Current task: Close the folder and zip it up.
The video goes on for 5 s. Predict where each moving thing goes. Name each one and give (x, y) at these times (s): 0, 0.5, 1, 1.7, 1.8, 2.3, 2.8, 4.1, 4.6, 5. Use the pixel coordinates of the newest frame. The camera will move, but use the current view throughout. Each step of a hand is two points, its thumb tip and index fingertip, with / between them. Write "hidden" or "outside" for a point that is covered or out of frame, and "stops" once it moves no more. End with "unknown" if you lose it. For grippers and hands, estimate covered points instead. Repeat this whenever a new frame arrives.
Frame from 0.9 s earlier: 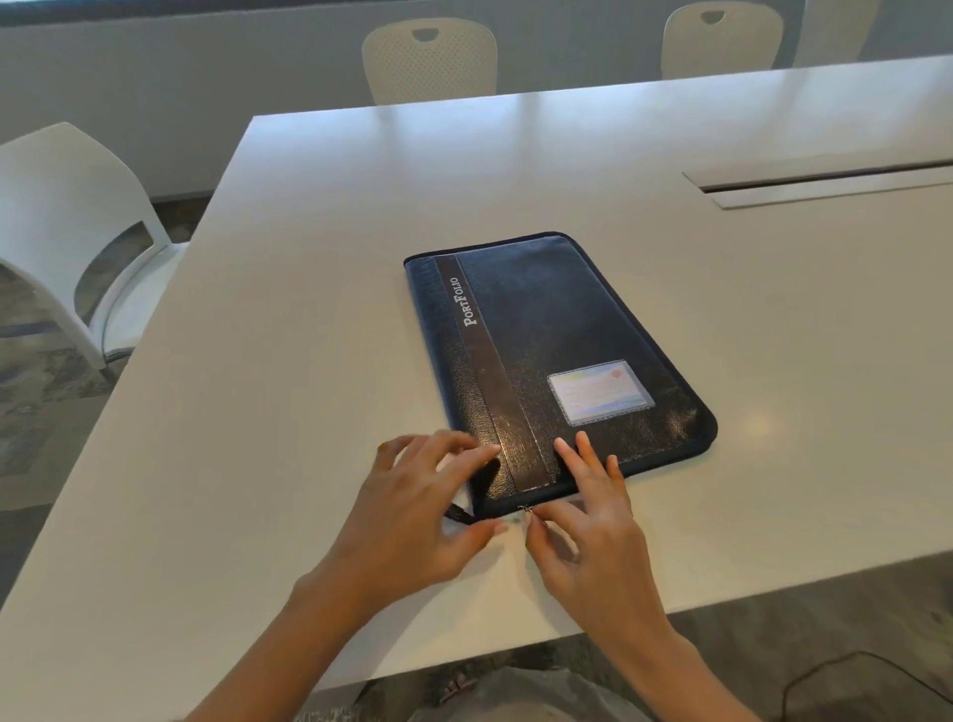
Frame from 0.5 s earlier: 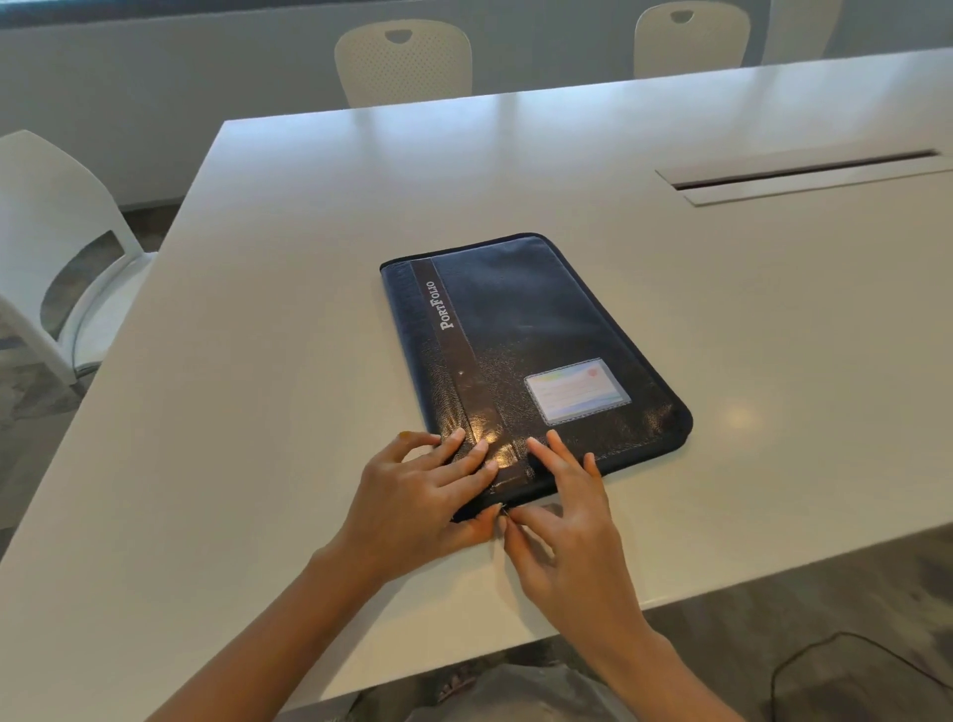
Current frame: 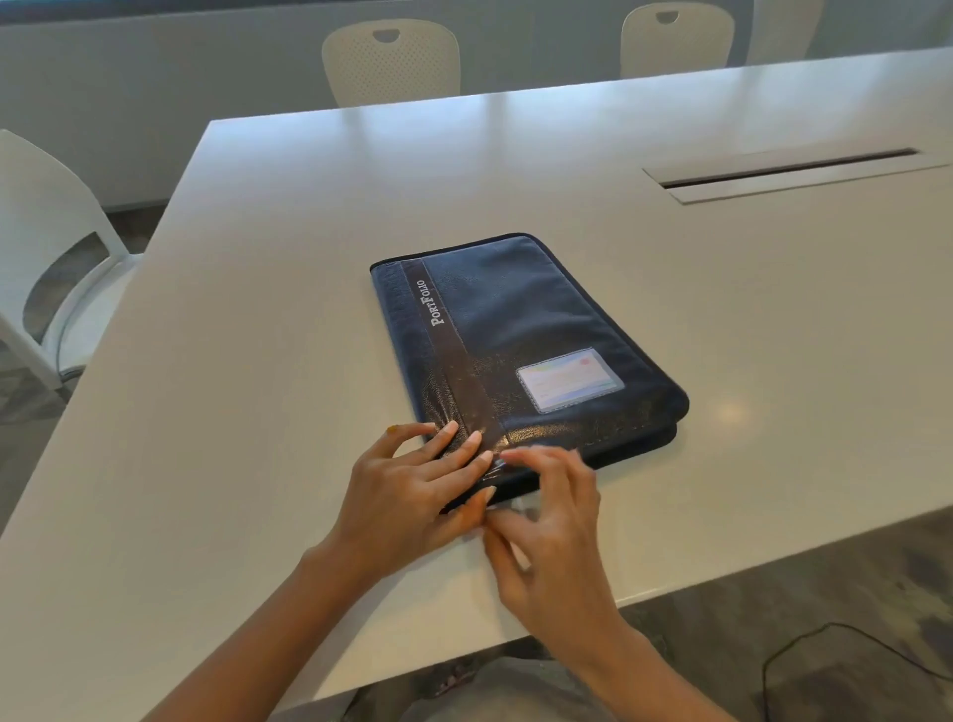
left hand: (489, 484)/(486, 454) (486, 526)/(465, 489) (440, 551)/(428, 546) (443, 497)/(415, 457) (486, 433)/(466, 394) (645, 382)/(639, 376) (653, 376)/(643, 370) (515, 247)/(506, 233) (484, 237)/(469, 232) (483, 240)/(468, 234)
right hand: (477, 529)/(475, 530) (497, 528)/(504, 529) (466, 528)/(472, 536) (664, 455)/(664, 457) (665, 452)/(663, 446) (665, 450)/(661, 448) (661, 393)/(662, 401) (552, 236)/(545, 241) (547, 230)/(541, 230) (483, 229)/(477, 229)

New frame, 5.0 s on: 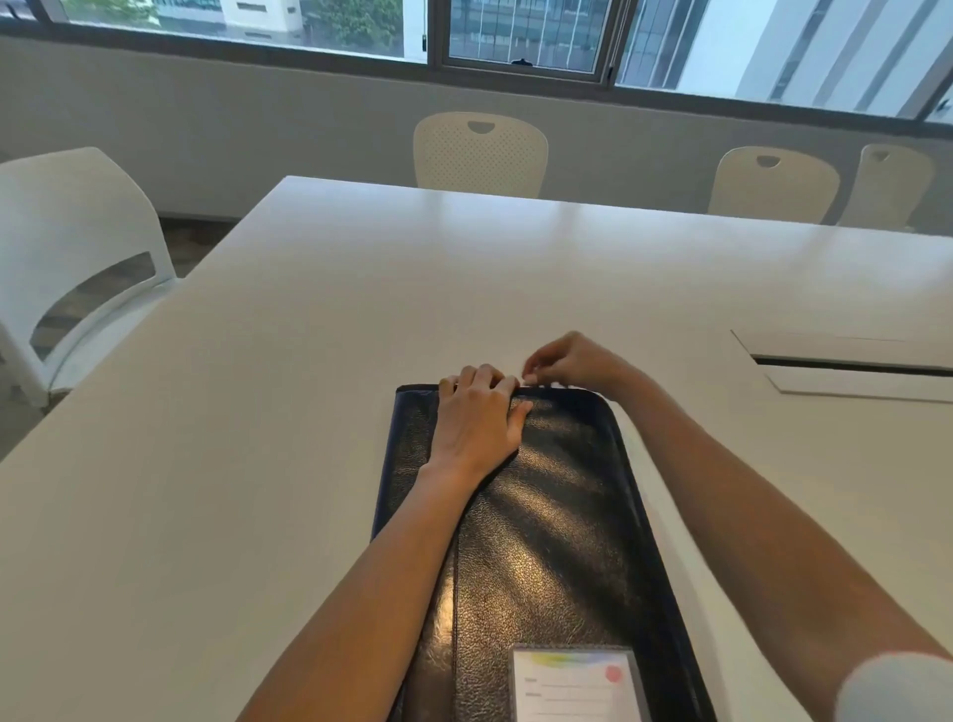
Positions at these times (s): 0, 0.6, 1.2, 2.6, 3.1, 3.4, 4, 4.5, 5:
black zippered portfolio folder: (521, 557) (517, 552) (511, 553) (517, 579) (500, 589) (438, 578) (262, 534) (236, 523) (232, 527)
left hand: (527, 402)/(511, 384) (462, 404)/(407, 411) (435, 422)/(401, 394) (418, 521)/(373, 490) (398, 519)/(365, 495) (345, 503)/(315, 494) (170, 468)/(146, 475) (147, 460)/(116, 449) (153, 460)/(103, 415)
right hand: (529, 380)/(522, 378) (482, 379)/(491, 378) (416, 376)/(412, 380) (623, 532)/(627, 501) (635, 519)/(597, 522) (589, 494)/(539, 516) (402, 430)/(359, 456) (332, 465)/(368, 439) (327, 475)/(374, 427)

